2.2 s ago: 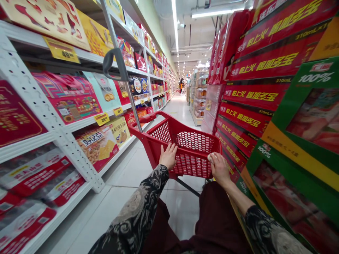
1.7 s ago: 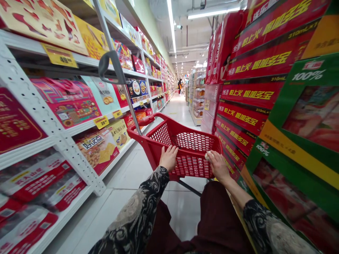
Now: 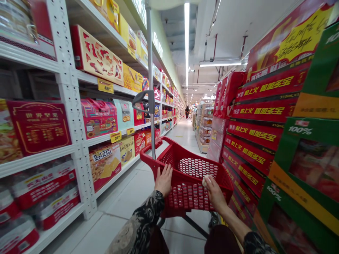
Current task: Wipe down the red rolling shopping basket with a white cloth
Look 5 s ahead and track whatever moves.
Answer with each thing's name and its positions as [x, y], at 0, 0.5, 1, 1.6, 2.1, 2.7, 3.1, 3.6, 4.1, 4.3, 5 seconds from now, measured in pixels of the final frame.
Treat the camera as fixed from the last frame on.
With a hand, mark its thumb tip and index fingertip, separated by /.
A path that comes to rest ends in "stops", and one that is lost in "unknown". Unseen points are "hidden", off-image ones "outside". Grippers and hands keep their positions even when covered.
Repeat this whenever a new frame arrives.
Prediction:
white cloth: [205, 182] [202, 179] [154, 159] [145, 112] [149, 140] [153, 179] [154, 168] [162, 170] [177, 183] [184, 184] [205, 194]
left hand: [170, 183]/[172, 168] [163, 182]/[165, 167] [149, 186]/[148, 170] [150, 158]/[145, 144] [144, 171]/[140, 158] [147, 193]/[145, 178] [149, 195]/[148, 179] [155, 197]/[155, 180] [168, 204]/[169, 186] [175, 205]/[177, 187] [200, 214]/[202, 195]
right hand: [211, 188]/[205, 178] [206, 183]/[201, 174] [158, 163]/[154, 156] [150, 123]/[141, 115] [155, 149]/[147, 144] [155, 188]/[151, 185] [157, 179]/[151, 174] [165, 180]/[159, 173] [182, 193]/[175, 185] [189, 194]/[182, 186] [208, 210]/[200, 199]

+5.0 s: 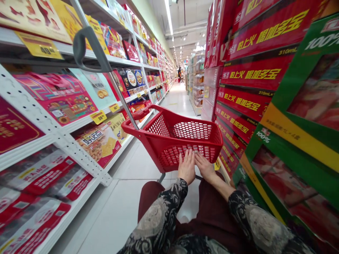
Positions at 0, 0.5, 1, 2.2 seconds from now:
white cloth: [197, 152] [211, 155] [202, 150] [186, 143]
left hand: [193, 168]/[194, 153] [202, 169]/[204, 154] [195, 166]/[196, 152] [176, 160]/[174, 147]
right hand: [200, 163]/[192, 156] [216, 165]/[209, 155] [206, 159]/[199, 151] [190, 150]/[183, 146]

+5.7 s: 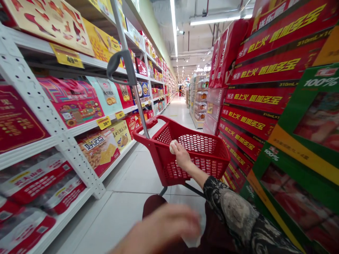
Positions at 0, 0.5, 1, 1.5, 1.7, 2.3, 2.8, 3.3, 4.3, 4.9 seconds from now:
red rolling shopping basket: [184, 152] [184, 152] [185, 153] [184, 152] [185, 151] [188, 153] [192, 155] [192, 155] [191, 152] [191, 147]
white cloth: [173, 147] [199, 154] [215, 153] [201, 150] [196, 149] [154, 136] [154, 131] [154, 125] [175, 148] [177, 150]
left hand: [171, 232]/[173, 194] [164, 151]/[163, 143] [167, 159]/[168, 147] [174, 162]/[173, 147] [174, 163]/[174, 149] [158, 151]/[157, 148] [155, 154]/[148, 140] [155, 155]/[151, 142] [159, 149]/[155, 146] [171, 154]/[169, 146]
right hand: [178, 153]/[173, 145] [204, 160]/[198, 152] [219, 158]/[213, 149] [205, 155]/[199, 146] [201, 154]/[195, 146] [161, 144]/[152, 133] [162, 142]/[152, 138] [160, 133]/[149, 127] [182, 154]/[174, 143] [180, 158]/[177, 145]

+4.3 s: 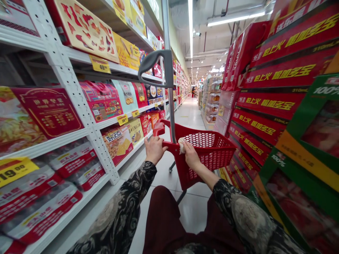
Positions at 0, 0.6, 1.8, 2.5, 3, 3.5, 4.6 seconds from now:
red rolling shopping basket: [195, 150] [195, 145] [190, 146] stops
white cloth: [182, 146] [183, 148] [177, 150] [171, 152] [173, 149] [177, 144] [197, 141]
left hand: [167, 145]/[164, 142] [177, 150]/[176, 143] [166, 171]/[170, 156] [167, 174]/[169, 159] [167, 175]/[170, 160] [163, 147]/[161, 141] [188, 146]/[186, 138]
right hand: [187, 152]/[181, 141] [185, 155]/[183, 143] [181, 155]/[177, 145] [176, 157]/[170, 150] [179, 156]/[173, 149] [181, 150]/[177, 138] [199, 141]/[194, 137]

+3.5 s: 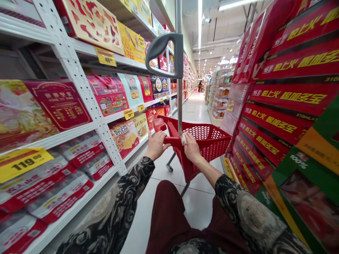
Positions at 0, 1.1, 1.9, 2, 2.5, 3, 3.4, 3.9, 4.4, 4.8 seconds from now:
white cloth: [184, 139] [205, 137] [207, 135] [197, 135] [205, 133] [202, 130] [208, 132] [207, 135] [203, 134] [211, 135]
left hand: [169, 142]/[167, 136] [195, 142]/[193, 133] [191, 145]/[188, 130] [192, 146]/[190, 131] [188, 146]/[188, 131] [189, 147]/[189, 132] [209, 139]/[208, 127] [206, 142]/[207, 129] [195, 134]/[199, 125] [209, 140]/[211, 129]
right hand: [187, 145]/[183, 134] [208, 137]/[202, 132] [208, 137]/[205, 129] [200, 140]/[196, 131] [207, 135]/[205, 127] [203, 133]/[202, 128] [210, 131]/[206, 124] [211, 139]/[205, 134] [218, 139]/[213, 133] [218, 141]/[213, 133]

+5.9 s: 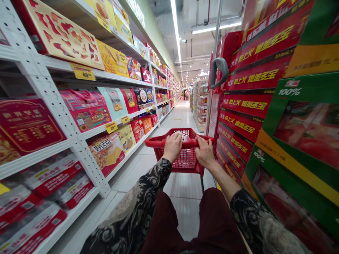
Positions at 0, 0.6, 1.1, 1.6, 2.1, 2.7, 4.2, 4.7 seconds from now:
white cloth: [180, 138] [184, 139] [183, 137] [168, 136] [176, 138] [172, 140] [167, 142] [177, 149]
left hand: [183, 140]/[184, 136] [183, 141]/[184, 136] [184, 141]/[185, 135] [167, 139]/[168, 135] [177, 141]/[177, 137] [173, 140]/[174, 138] [167, 141]/[167, 140] [177, 147]/[178, 143]
right hand: [197, 148]/[195, 135] [196, 148]/[193, 137] [196, 150]/[194, 139] [199, 150]/[196, 139] [197, 144]/[197, 136] [196, 141]/[194, 135] [190, 149]/[186, 139] [203, 140]/[200, 136]

